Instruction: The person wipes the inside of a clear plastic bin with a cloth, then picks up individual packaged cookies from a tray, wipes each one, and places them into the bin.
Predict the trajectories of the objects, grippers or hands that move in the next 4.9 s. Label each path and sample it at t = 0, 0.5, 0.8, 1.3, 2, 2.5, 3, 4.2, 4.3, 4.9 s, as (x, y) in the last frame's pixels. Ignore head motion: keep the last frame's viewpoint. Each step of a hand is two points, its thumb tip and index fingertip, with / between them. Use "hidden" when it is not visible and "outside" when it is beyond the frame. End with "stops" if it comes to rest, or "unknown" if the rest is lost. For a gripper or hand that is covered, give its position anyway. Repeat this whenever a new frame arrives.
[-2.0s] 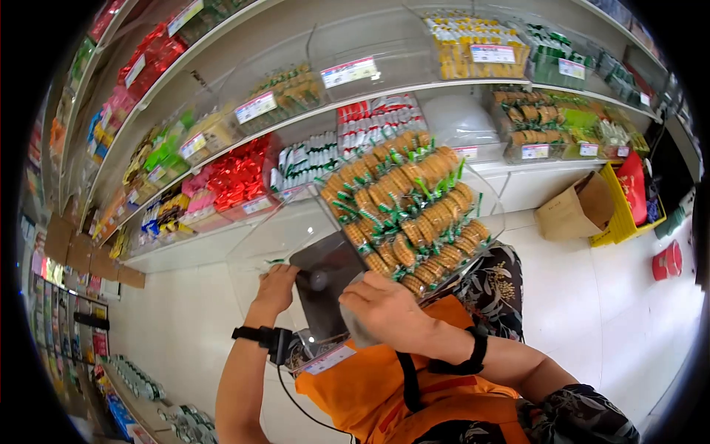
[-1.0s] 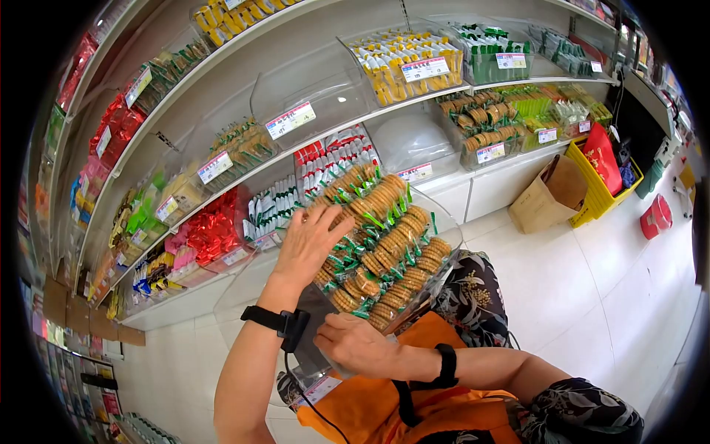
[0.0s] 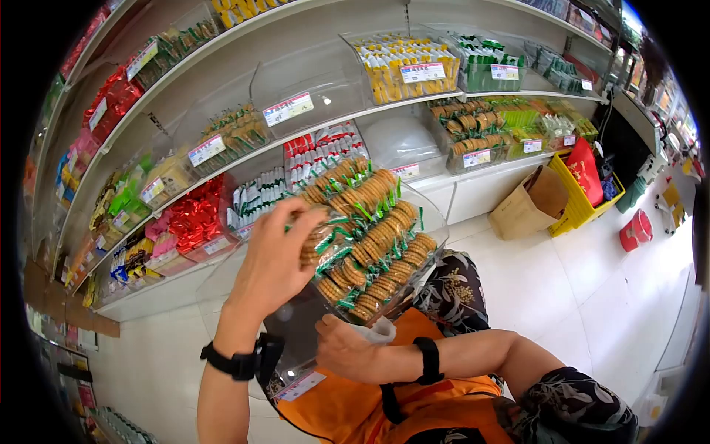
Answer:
grey wiping cloth: (378, 330) (332, 320) (363, 368) (340, 359) (338, 355) (339, 354) (352, 345) (345, 343) (346, 342) (361, 346)
stack of dark-green-trimmed cookie packets: (323, 241) (286, 290) (296, 329) (290, 305) (274, 307) (276, 310) (292, 331) (285, 307) (285, 308) (289, 313)
left hand: (307, 259)/(320, 219) (291, 316)/(265, 243) (311, 353)/(253, 269) (276, 318)/(258, 288) (263, 318)/(239, 295) (268, 324)/(238, 297) (283, 334)/(269, 316) (279, 327)/(268, 321) (283, 329)/(272, 323) (283, 337)/(272, 325)
right hand: (367, 328)/(352, 328) (304, 338)/(309, 281) (319, 359)/(310, 293) (303, 317)/(308, 299) (307, 322)/(293, 289) (309, 313)/(295, 294) (305, 309)/(296, 299) (309, 307)/(298, 276) (308, 304)/(296, 275) (313, 320)/(303, 298)

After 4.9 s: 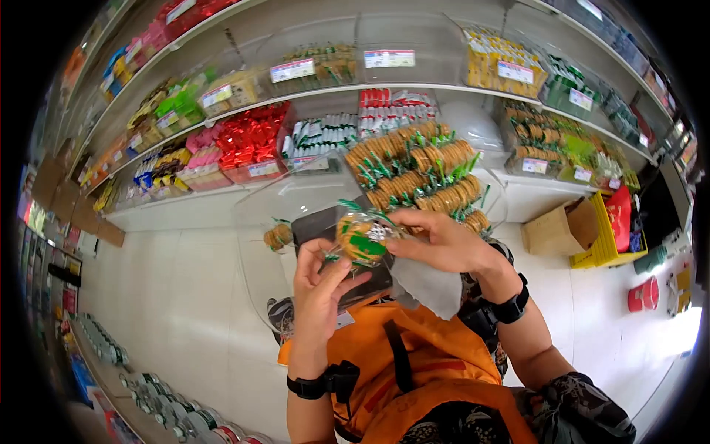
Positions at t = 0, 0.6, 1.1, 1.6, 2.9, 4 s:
grey wiping cloth: (428, 287) (425, 318) (409, 310) (404, 312) (404, 310) (409, 302)
stack of dark-green-trimmed cookie packets: (363, 236) (340, 266) (362, 244) (364, 242) (357, 246) (351, 253)
left hand: (349, 260)/(338, 245) (356, 276)/(322, 239) (318, 247)/(319, 229) (355, 250)/(343, 228) (348, 265)/(325, 230) (308, 269)/(317, 237)
right hand: (391, 248)/(380, 226) (383, 297)/(375, 218) (373, 260)/(371, 231) (379, 257)/(371, 235) (402, 226)/(368, 234) (387, 241)/(368, 232)

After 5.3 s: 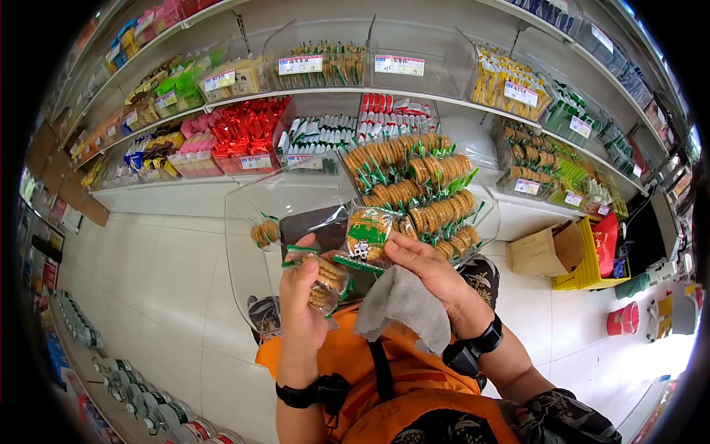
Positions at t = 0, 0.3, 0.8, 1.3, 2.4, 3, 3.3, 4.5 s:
grey wiping cloth: (404, 307) (395, 312) (380, 318) (367, 320) (373, 322) hidden hidden (487, 298)
stack of dark-green-trimmed cookie packets: (344, 259) (334, 251) (310, 242) (297, 223) (290, 223) (289, 227) (281, 226) (281, 226)
small bunch of dark-green-trimmed cookie packets: hidden hidden hidden hidden hidden (363, 161) (363, 161) (414, 253)
left hand: (309, 260)/(316, 237) (335, 259)/(309, 229) (330, 230)/(302, 214) (311, 206)/(295, 213) (289, 240)/(306, 225) (295, 235)/(305, 222) (334, 211)/(343, 193) (452, 266)/(447, 220)
right hand: (388, 244)/(371, 236) (371, 259)/(362, 241) (346, 274)/(346, 243) (342, 283)/(342, 261) (350, 287)/(350, 268) (350, 304)/(354, 300) (358, 313)/(360, 315) (475, 248)/(469, 209)

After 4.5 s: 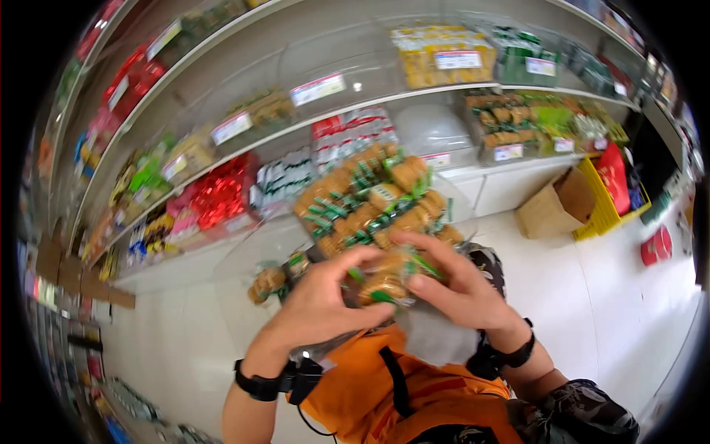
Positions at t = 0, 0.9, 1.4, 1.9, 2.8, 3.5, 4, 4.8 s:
grey wiping cloth: (437, 333) (406, 358) (399, 355) (399, 355) (394, 316) (323, 282) (321, 309) hidden
small bunch of dark-green-trimmed cookie packets: (385, 280) (362, 298) (354, 294) (352, 291) (351, 242) (284, 263) (285, 271) (292, 271)
single dark-green-trimmed cookie packet: (297, 264) (297, 264) (297, 264) (297, 264) (308, 254) hidden hidden hidden
lime-edged cookie packet with white label: (419, 265) (382, 305) (375, 298) (375, 297) hidden hidden hidden (300, 313)
left hand: (389, 310)/(380, 257) (325, 308)/(323, 295) (316, 309)/(314, 297) (310, 309)/(312, 297) (296, 273)/(309, 265) (278, 284)/(272, 262) (287, 280)/(281, 268) (293, 282)/(288, 265)
right hand: (409, 285)/(401, 238) (372, 311)/(360, 285) (365, 307)/(360, 289) (363, 304)/(359, 289) (365, 255)/(365, 241) (279, 263)/(277, 250) (295, 290)/(291, 277) (318, 326)/(312, 315)

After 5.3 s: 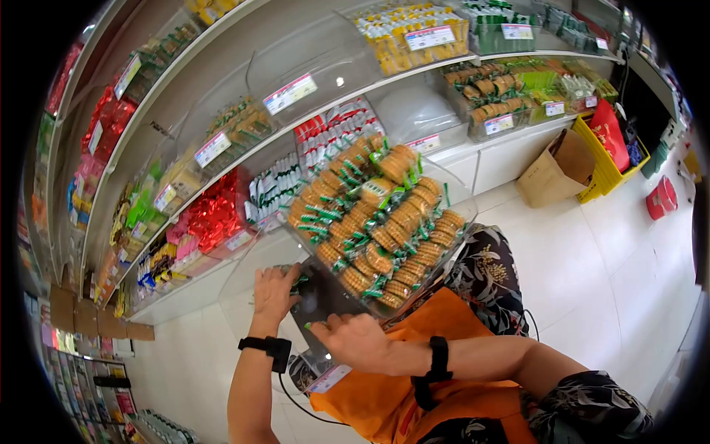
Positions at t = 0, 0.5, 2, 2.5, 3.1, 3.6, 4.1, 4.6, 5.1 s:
small bunch of dark-green-trimmed cookie packets: (297, 283) hidden hidden hidden (277, 287) stops
lime-edged cookie packet with white label: (376, 192) (376, 192) (261, 302) (257, 313) (274, 319) (285, 324) (289, 331) (283, 331) (281, 334)
left hand: (297, 298)/(296, 269) (347, 205)/(346, 188) (265, 324)/(247, 290) (260, 333)/(240, 299) (273, 345)/(260, 313) (284, 345)/(250, 315) (290, 351)/(262, 321) (282, 350)/(263, 326) (272, 354)/(262, 342)
right hand: (332, 338)/(327, 330) (334, 342)/(328, 331) (318, 340)/(310, 328) (321, 336)/(303, 327) (298, 316)/(297, 309) (304, 317)/(296, 315) (306, 321)/(300, 320) (305, 326)/(303, 322) (306, 325)/(298, 315)

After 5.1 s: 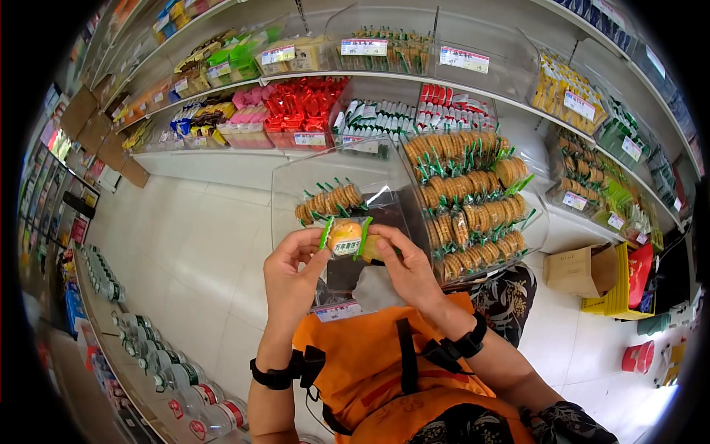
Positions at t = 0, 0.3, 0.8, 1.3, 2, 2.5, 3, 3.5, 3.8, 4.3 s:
grey wiping cloth: (377, 289) (378, 287) (379, 285) (380, 286) (383, 285) (383, 287) (383, 290) (392, 296) (384, 292) (383, 292)
lime-edged cookie packet with white label: (346, 238) (354, 245) (357, 246) (352, 244) (358, 241) (316, 236) (343, 240) (335, 228) (328, 234) (333, 240)
left hand: (327, 251)/(324, 233) (335, 258)/(334, 241) (332, 258)/(327, 249) (324, 250)/(323, 246) (328, 250)/(330, 242) (310, 234)/(301, 214) (362, 254)/(353, 239) (343, 257)/(347, 243) (337, 251)/(339, 243) (338, 253)/(341, 253)
right hand: (380, 243)/(372, 231) (378, 245)/(373, 236) (382, 242)/(379, 241) (382, 244)/(379, 242) (384, 238)/(377, 239) (390, 236)/(376, 226) (387, 241)/(379, 233) (381, 249)/(373, 241) (378, 248)/(381, 240) (385, 245)/(380, 245)

